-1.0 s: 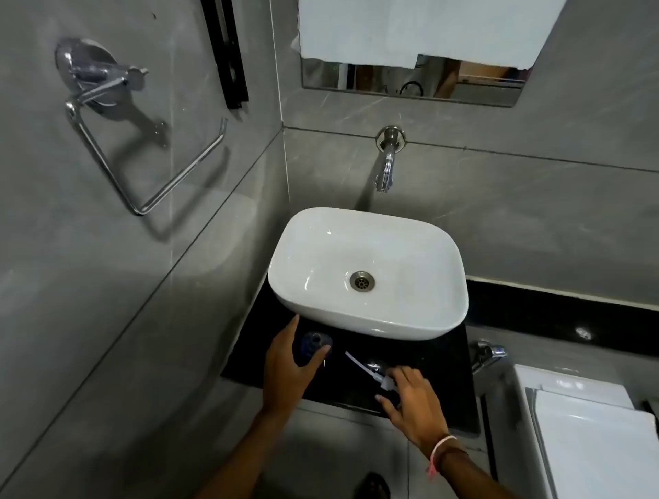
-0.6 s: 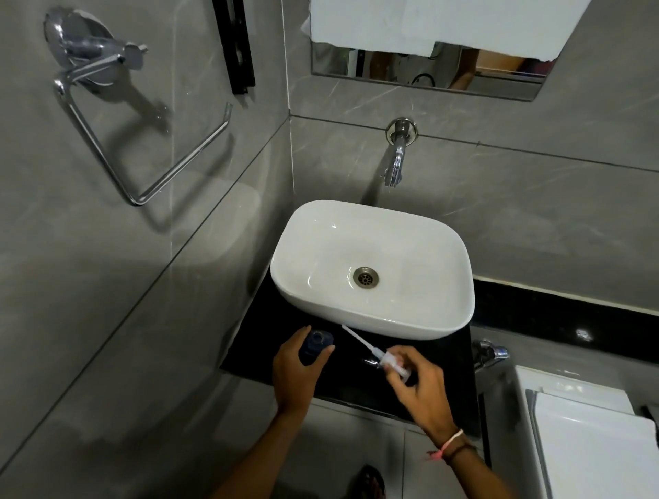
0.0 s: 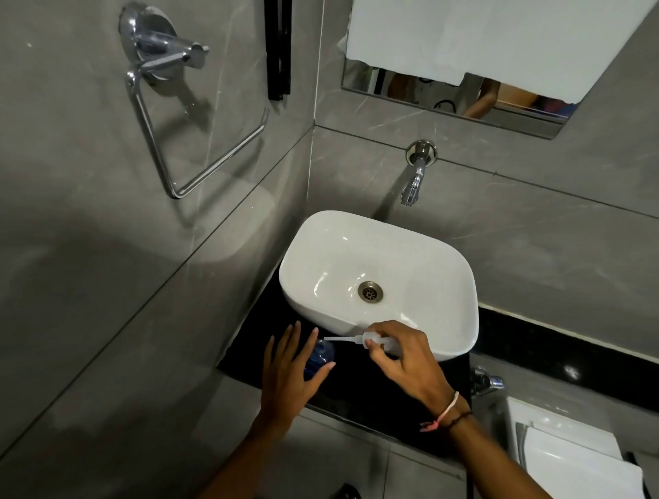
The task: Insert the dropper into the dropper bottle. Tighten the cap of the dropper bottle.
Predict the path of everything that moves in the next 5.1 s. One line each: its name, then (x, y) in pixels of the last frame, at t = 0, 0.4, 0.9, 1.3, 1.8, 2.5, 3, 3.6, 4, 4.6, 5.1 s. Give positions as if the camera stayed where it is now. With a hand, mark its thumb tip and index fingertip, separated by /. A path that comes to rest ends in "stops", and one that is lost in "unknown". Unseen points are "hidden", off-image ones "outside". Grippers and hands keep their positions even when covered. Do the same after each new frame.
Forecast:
white dropper pump cap with tube: (373, 340) (349, 331) (323, 340) stops
right hand: (369, 340)/(368, 337) (343, 333)/(342, 324) (313, 350)/(314, 332) (317, 356)/(321, 340) (321, 356)/(320, 337) (314, 354)/(320, 336) (316, 362)/(323, 332) (319, 358)/(328, 338) (314, 358)/(320, 330) (311, 352)/(316, 338) (313, 352)/(315, 336)

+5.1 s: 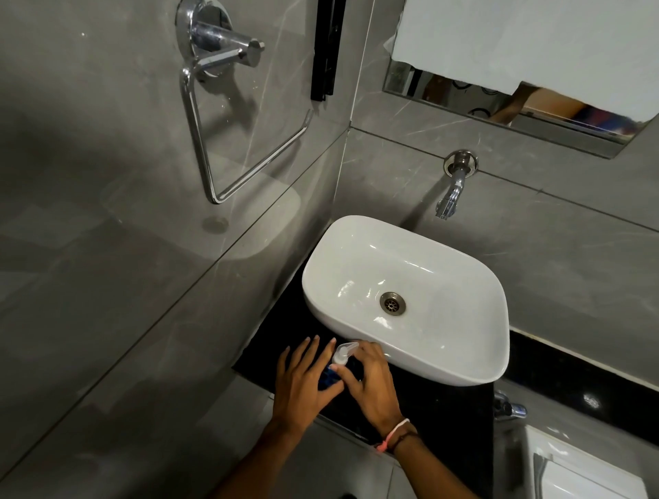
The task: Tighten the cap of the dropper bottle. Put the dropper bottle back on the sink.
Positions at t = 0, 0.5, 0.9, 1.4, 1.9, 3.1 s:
small blue bottle: (331, 377) (329, 377) (329, 376) (329, 376) (328, 375) (286, 352)
white dropper pump cap with tube: (343, 354) (342, 355) (343, 355) (344, 355) (340, 361) (287, 334)
left hand: (341, 381)/(331, 345) (342, 379)/(330, 340) (341, 378)/(330, 341) (338, 381)/(331, 346) (336, 382)/(331, 346) (300, 360)/(282, 329)
right hand: (333, 364)/(336, 348) (334, 365)/(333, 350) (336, 365)/(337, 353) (334, 366)/(350, 341) (336, 375)/(334, 346) (380, 373)/(403, 341)

